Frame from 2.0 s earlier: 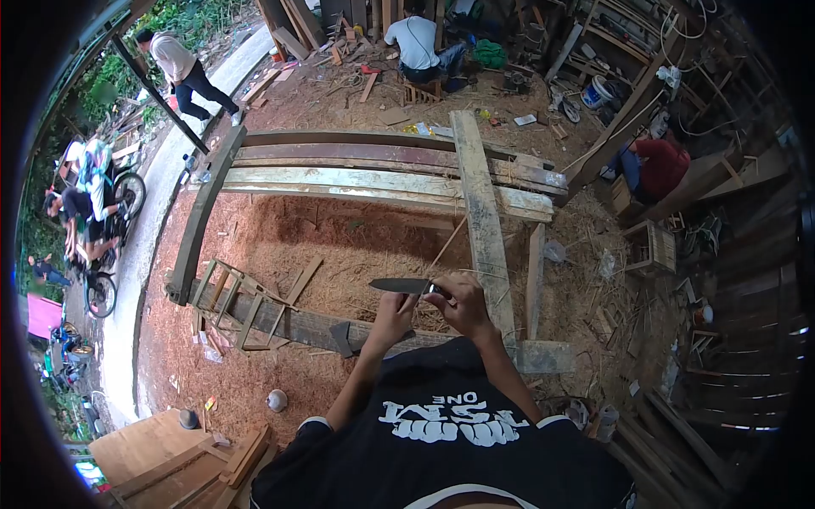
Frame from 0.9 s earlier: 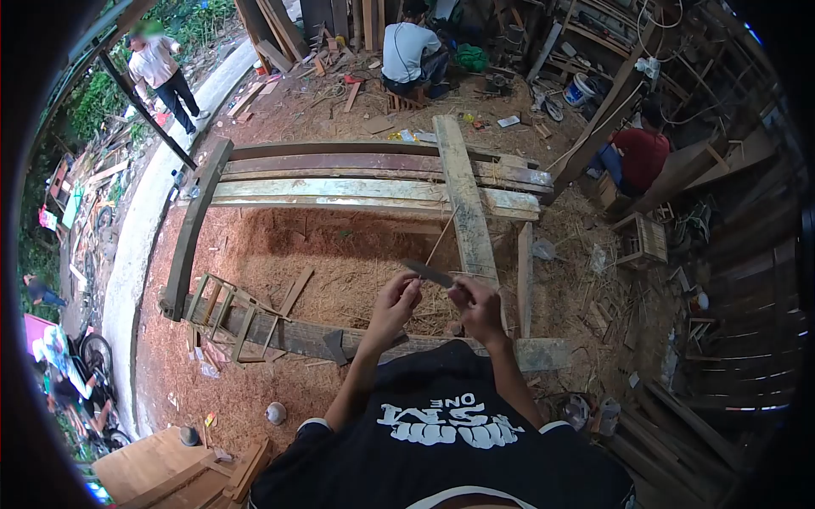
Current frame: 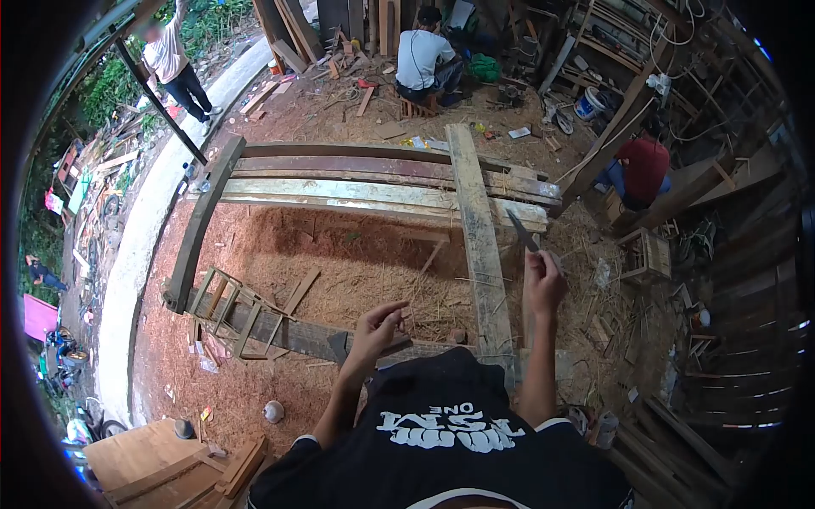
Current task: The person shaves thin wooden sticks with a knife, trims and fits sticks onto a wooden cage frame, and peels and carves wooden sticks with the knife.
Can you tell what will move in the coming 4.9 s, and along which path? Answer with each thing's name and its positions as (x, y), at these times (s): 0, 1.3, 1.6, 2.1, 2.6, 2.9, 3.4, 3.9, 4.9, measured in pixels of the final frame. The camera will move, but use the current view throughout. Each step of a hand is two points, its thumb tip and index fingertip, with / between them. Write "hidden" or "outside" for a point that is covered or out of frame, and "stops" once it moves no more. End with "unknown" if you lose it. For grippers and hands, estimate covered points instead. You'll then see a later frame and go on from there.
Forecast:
knife with a broad steel blade: (526, 238) (486, 254) (421, 291) (493, 236) (431, 273) (420, 289) (460, 256) (431, 277) (450, 264)
thin wooden stick: (424, 270) (415, 256) (443, 257) (437, 272) (439, 264) (440, 263) (442, 268) (440, 263) (377, 233)
left hand: (400, 310)/(408, 302) (398, 298)/(403, 283) (424, 292)/(429, 277) (412, 308)/(421, 295) (421, 288)/(429, 282) (422, 291)/(431, 278) (420, 301)/(429, 288) (422, 296)/(430, 285) (406, 249)/(416, 235)
right hand: (529, 253)/(533, 256) (493, 266)/(495, 267) (433, 302)/(441, 292) (500, 251)/(502, 252) (441, 287)/(453, 279) (432, 303)/(443, 293) (464, 268)/(477, 263) (445, 282)/(457, 271) (445, 285)/(444, 294)

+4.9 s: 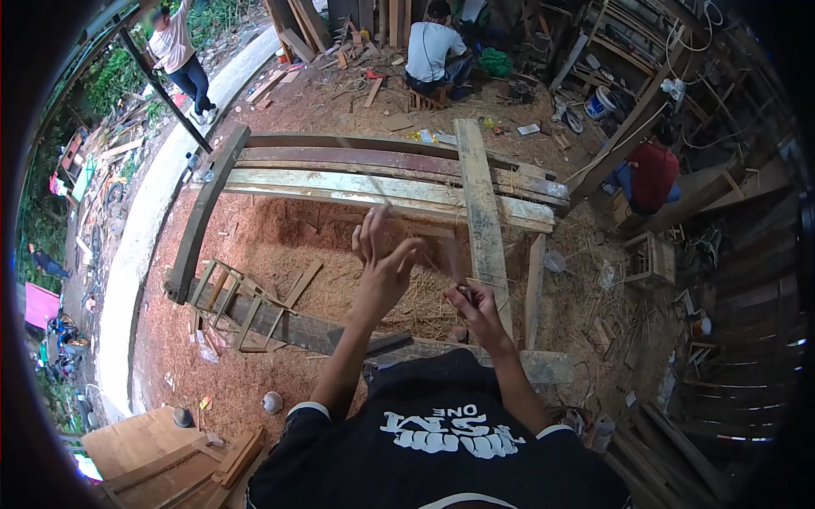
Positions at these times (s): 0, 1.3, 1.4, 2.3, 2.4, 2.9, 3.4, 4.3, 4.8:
knife with a broad steel blade: (455, 270) (427, 288) (432, 285) (429, 276) (429, 276) (429, 276) (447, 276) (440, 272) (443, 278)
thin wooden stick: (379, 235) (467, 226) (463, 232) (433, 240) (433, 239) (446, 244) (439, 247) (463, 246) (463, 254)
left hand: (409, 253)/(420, 240) (421, 304)/(426, 308) (419, 306)/(425, 309) (414, 285)/(422, 290) (414, 287)/(420, 292) (423, 291)/(427, 299) (420, 290)/(432, 285) (428, 296)/(437, 282) (423, 300)/(434, 289)
right hand: (448, 292)/(447, 300) (439, 301)/(455, 288) (441, 299)/(458, 285) (433, 291)/(453, 291) (433, 288)/(454, 290) (432, 289)/(456, 286) (449, 288)/(468, 292) (443, 285)/(465, 290) (440, 295)/(455, 299)

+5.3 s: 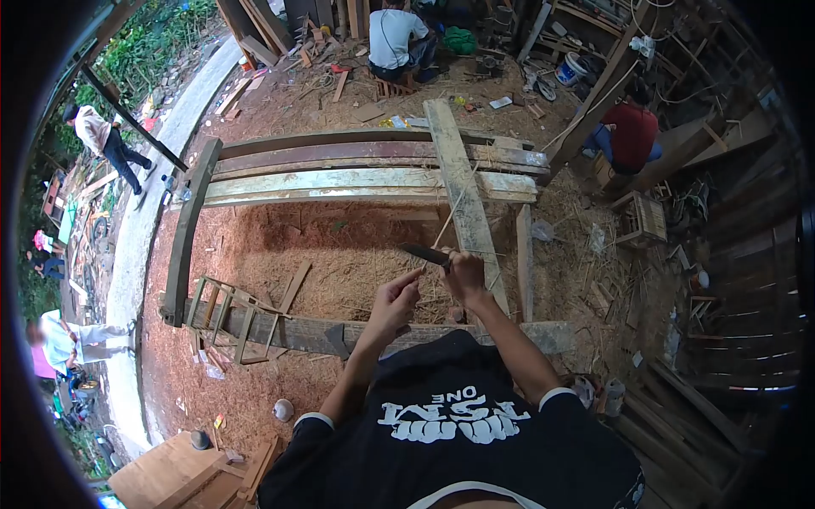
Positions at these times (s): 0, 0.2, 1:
knife with a broad steel blade: (433, 256) (434, 260) (429, 239)
thin wooden stick: (438, 238) (434, 240) (415, 244)
left hand: (417, 282)/(423, 270) (415, 277)/(421, 268) (404, 279)/(411, 284)
right hand: (439, 262)/(441, 255) (430, 276)/(439, 277) (437, 255)/(449, 260)

